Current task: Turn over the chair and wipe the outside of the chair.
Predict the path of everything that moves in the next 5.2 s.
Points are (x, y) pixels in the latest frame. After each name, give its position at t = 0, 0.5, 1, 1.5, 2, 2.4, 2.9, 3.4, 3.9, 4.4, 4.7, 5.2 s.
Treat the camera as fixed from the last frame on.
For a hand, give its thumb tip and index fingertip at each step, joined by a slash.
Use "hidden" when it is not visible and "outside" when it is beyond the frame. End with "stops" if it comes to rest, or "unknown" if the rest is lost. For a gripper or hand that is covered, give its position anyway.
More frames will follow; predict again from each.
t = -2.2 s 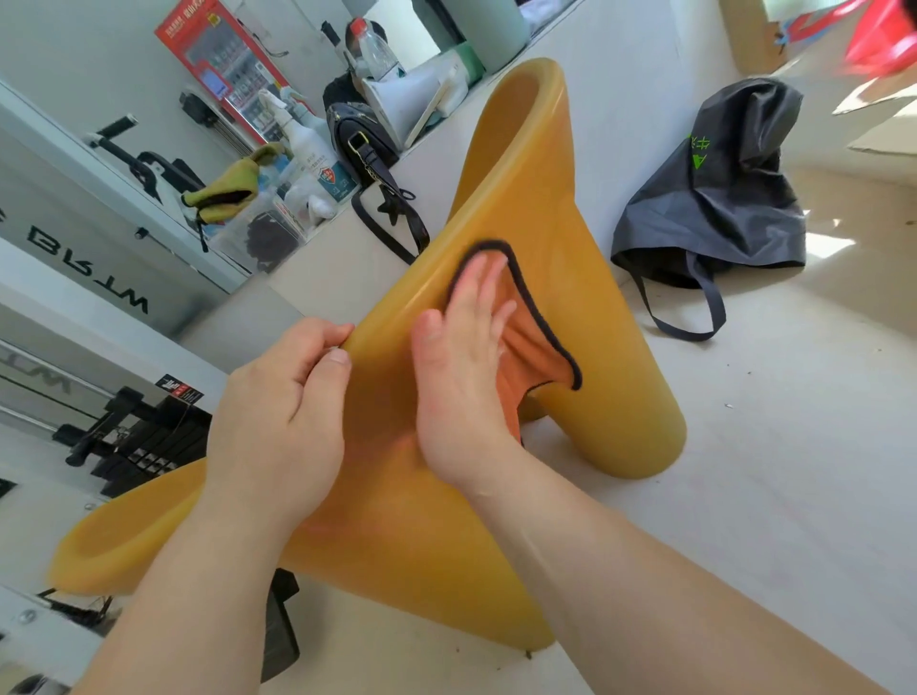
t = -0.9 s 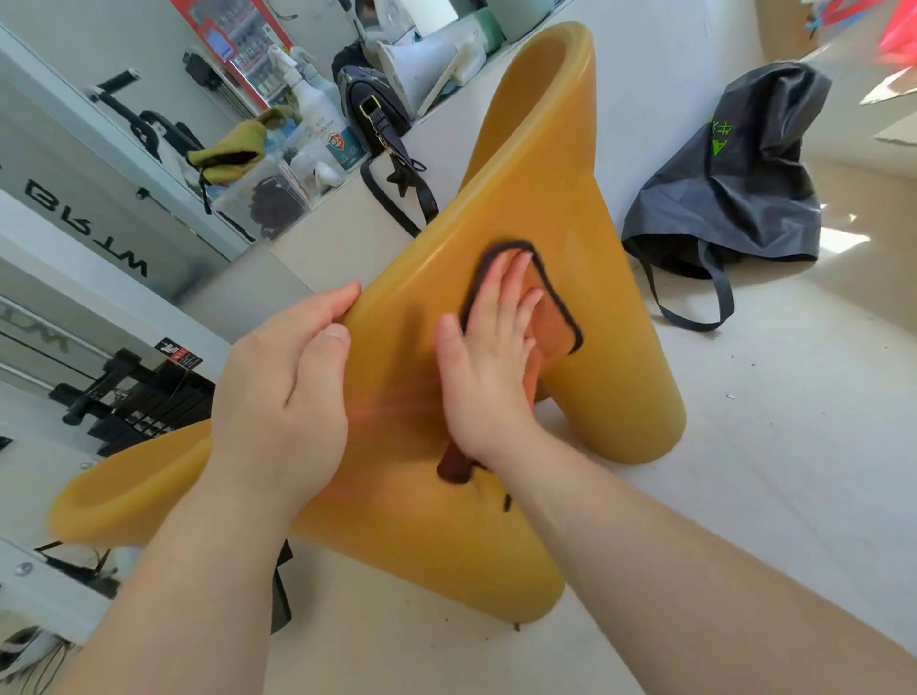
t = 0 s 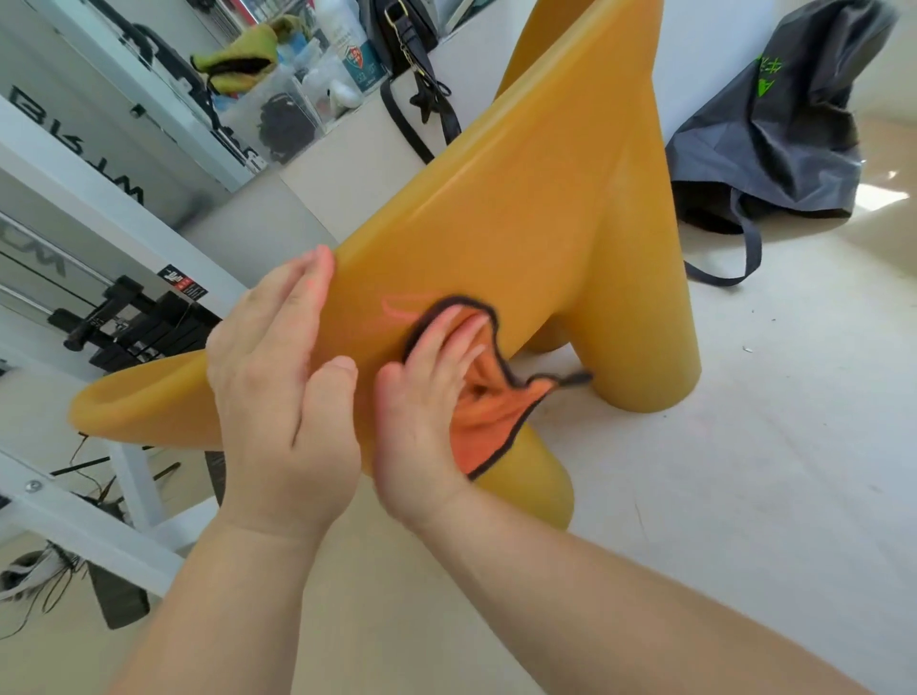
orange and maroon towel: (480, 390) (547, 321) (590, 230) (575, 227) (566, 307) (579, 342) (577, 290) (504, 354) (488, 394) (479, 381) (493, 344) (571, 309)
left hand: (337, 353)/(320, 254) (299, 295)/(337, 239) (349, 240)/(402, 174) (371, 220)/(410, 173) (463, 172)/(504, 89) (467, 187)/(504, 89) (457, 176)/(495, 106) (458, 189)/(490, 104) (325, 362)/(327, 244) (290, 399)/(291, 288) (264, 366)/(266, 287) (376, 315)/(393, 208)
right hand: (368, 358)/(425, 293) (494, 278)/(532, 261) (522, 131)/(587, 102) (496, 155)/(566, 92) (544, 230)/(574, 223) (578, 245)/(587, 261) (567, 203)/(596, 182) (492, 240)/(538, 243) (415, 351)/(473, 317) (402, 340)/(478, 302) (425, 284)/(503, 233) (489, 288)/(550, 221)

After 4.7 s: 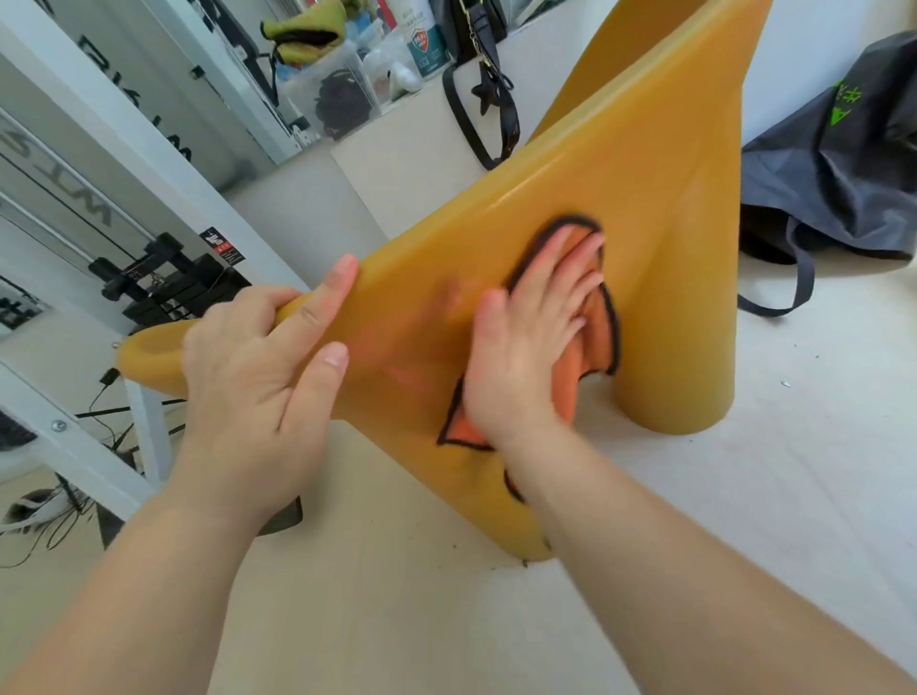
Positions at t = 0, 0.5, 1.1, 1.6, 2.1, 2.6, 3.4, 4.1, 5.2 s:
orange and maroon towel: (552, 344) (648, 317) (631, 324) (591, 408) (540, 482) (516, 523) (566, 392) (608, 335) (619, 304)
left hand: (326, 336)/(337, 257) (463, 297)/(489, 190) (431, 275)/(506, 214) (391, 311)/(403, 252) (362, 352)/(387, 268) (335, 370)/(382, 271) (296, 392)/(385, 278) (296, 371)/(386, 278) (300, 386)/(381, 276)
right hand: (494, 274)/(575, 232) (575, 284)/(630, 225) (529, 312)/(620, 259) (471, 400)/(548, 319) (393, 467)/(486, 375) (370, 515)/(447, 408) (494, 272)/(617, 188) (662, 161)/(718, 125) (546, 174)/(640, 73)

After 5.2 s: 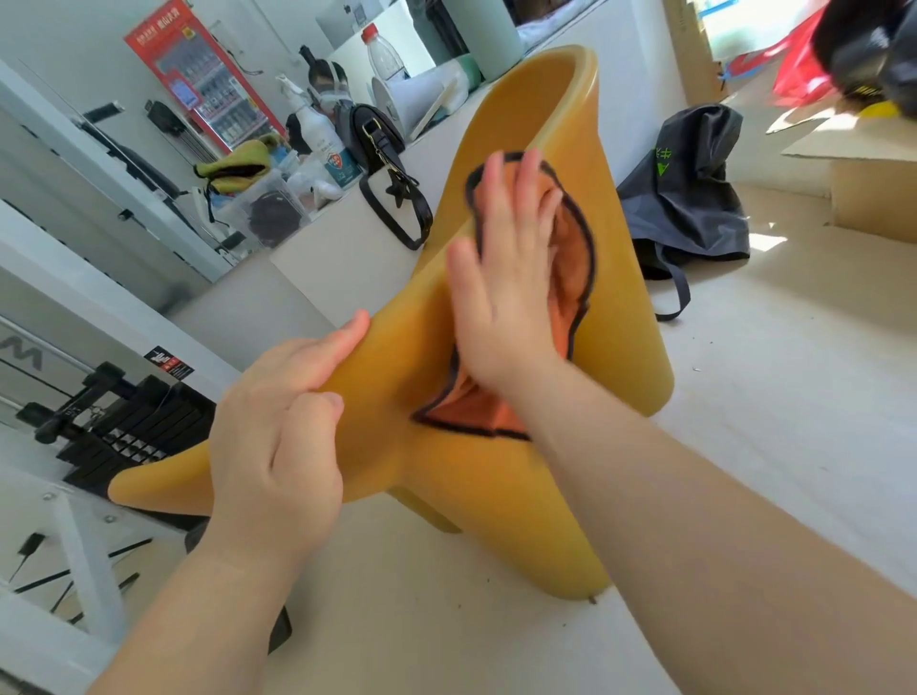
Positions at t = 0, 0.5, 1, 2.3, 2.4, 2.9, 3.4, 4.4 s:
orange and maroon towel: (530, 301) (495, 349) (519, 427) (532, 464) (523, 421) (530, 370) (473, 403) (554, 397)
left hand: (317, 390)/(360, 307) (301, 374)/(366, 317) (312, 385)/(365, 324) (494, 481)/(505, 480) (504, 483)/(503, 452) (349, 336)/(373, 318) (333, 332)/(367, 336) (497, 144)/(516, 171)
right hand: (458, 222)/(502, 157) (428, 260)/(473, 195) (400, 394)/(442, 314) (526, 315)/(543, 319) (515, 298)/(519, 312) (509, 321)/(534, 272) (423, 341)/(476, 275) (481, 349)/(516, 302)

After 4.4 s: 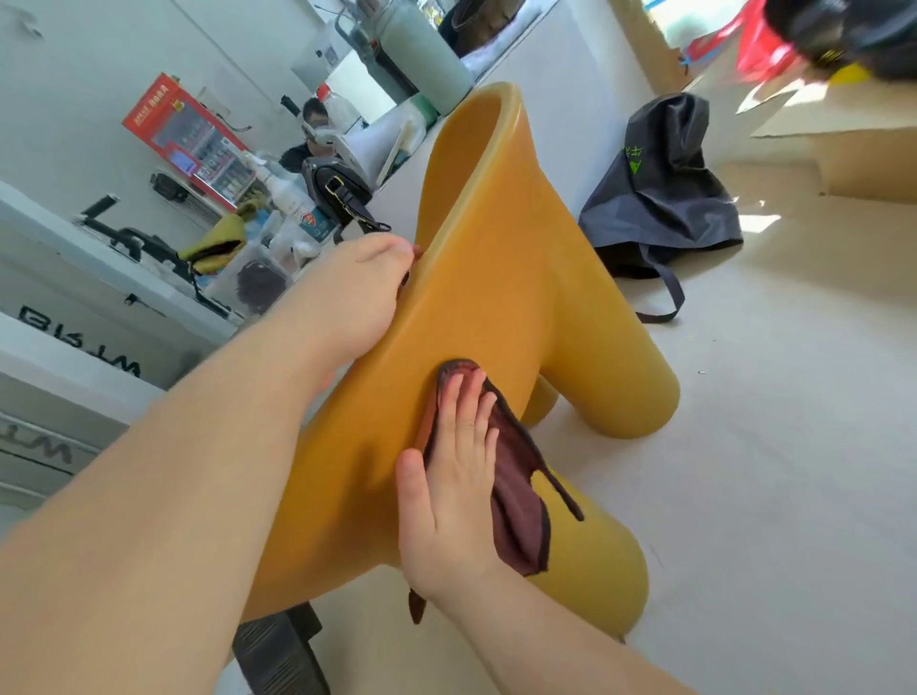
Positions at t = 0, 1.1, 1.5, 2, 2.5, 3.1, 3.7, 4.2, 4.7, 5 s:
orange and maroon towel: (502, 480) (532, 303) (551, 263) (558, 272) (562, 229) (556, 493) (378, 615) (314, 642) (310, 623) (366, 570)
left hand: (404, 233)/(435, 248) (442, 218)/(480, 185) (448, 218)/(473, 190) (436, 216)/(465, 191) (439, 216)/(468, 185) (401, 209)/(417, 206) (170, 574)/(201, 514) outside/(154, 647) (172, 648)/(91, 621) (118, 672)/(80, 613)
right hand: (412, 448)/(458, 376) (444, 291)/(479, 253) (459, 251)/(486, 225) (491, 232)/(528, 215) (481, 206)/(509, 186) (466, 490)/(511, 430) (271, 635)/(341, 516) outside/(286, 582) (294, 596)/(215, 601) (376, 550)/(278, 591)

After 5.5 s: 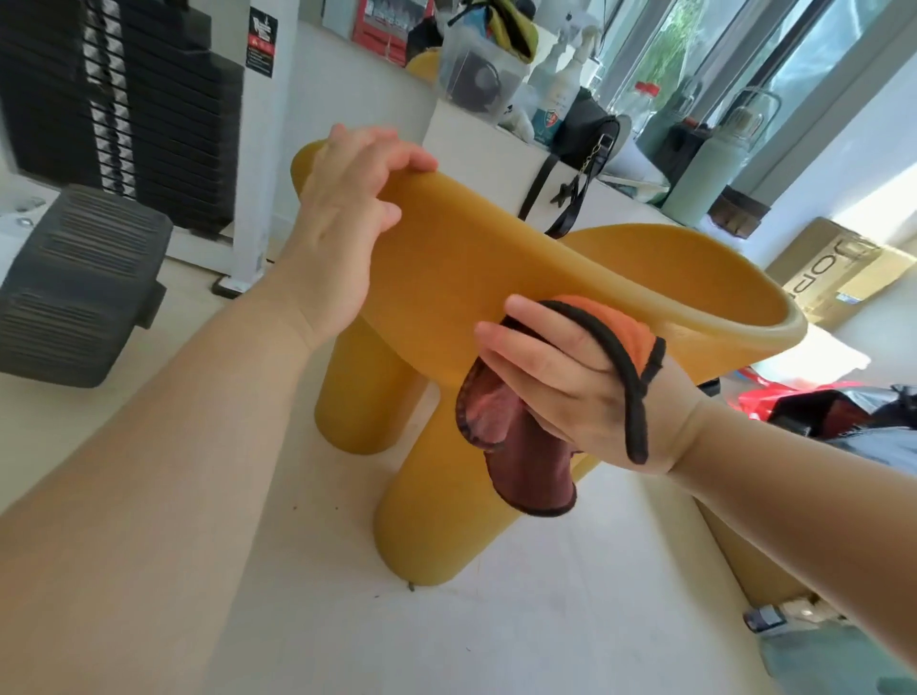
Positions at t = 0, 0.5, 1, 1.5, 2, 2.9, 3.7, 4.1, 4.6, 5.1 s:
orange and maroon towel: (545, 401) (571, 366) (581, 364) (426, 294) (437, 335) (358, 273) (324, 250) (340, 289) (304, 237) (288, 180)
left hand: (388, 211)/(430, 174) (385, 211)/(430, 167) (372, 205)/(430, 160) (351, 165)/(416, 158) (329, 147)/(405, 147) (256, 235)/(264, 210) (358, 150)/(316, 138) (400, 205)/(353, 203) (322, 150)/(291, 151) (276, 126)/(293, 162)
right hand: (539, 353)/(495, 328) (565, 283)/(539, 246) (574, 377)/(571, 298) (428, 313)/(379, 239) (405, 357)/(375, 265) (340, 304)/(311, 201) (398, 191)/(344, 124) (394, 183)/(353, 111) (396, 173)/(361, 107) (381, 171)/(361, 112)

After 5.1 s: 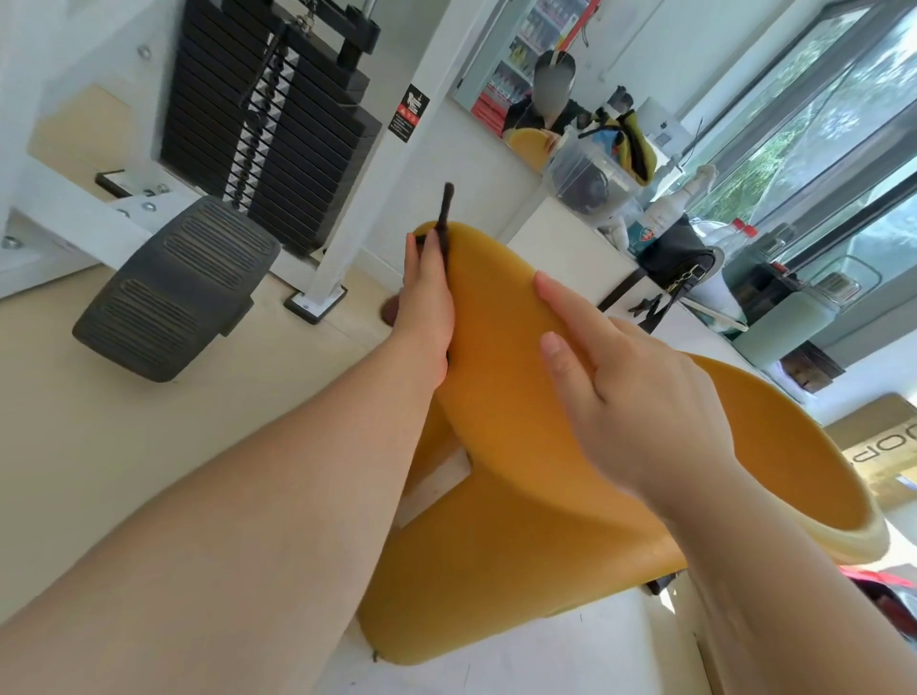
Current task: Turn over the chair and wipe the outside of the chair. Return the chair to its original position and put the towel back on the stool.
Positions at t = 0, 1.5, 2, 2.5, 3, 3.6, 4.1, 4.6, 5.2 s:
yellow plastic chair: (559, 459) (559, 459) (559, 459) (559, 459) (559, 459) (577, 437) (549, 479) (534, 544) (538, 557)
orange and maroon towel: (424, 272) (582, 566) (610, 652) outside outside (876, 623) outside outside hidden
left hand: (439, 236)/(427, 250) (644, 572)/(635, 511) (604, 660)/(647, 597) outside/(690, 690) (826, 605)/(802, 526) (845, 562)/(797, 536) outside (837, 473)/(860, 485) (825, 494)/(798, 475)
right hand: (553, 336)/(539, 266) (788, 585)/(785, 561) (637, 631)/(623, 642) outside (903, 576)/outside (858, 536)/(860, 561) outside (886, 572)/(878, 570) (877, 545)/(874, 558)

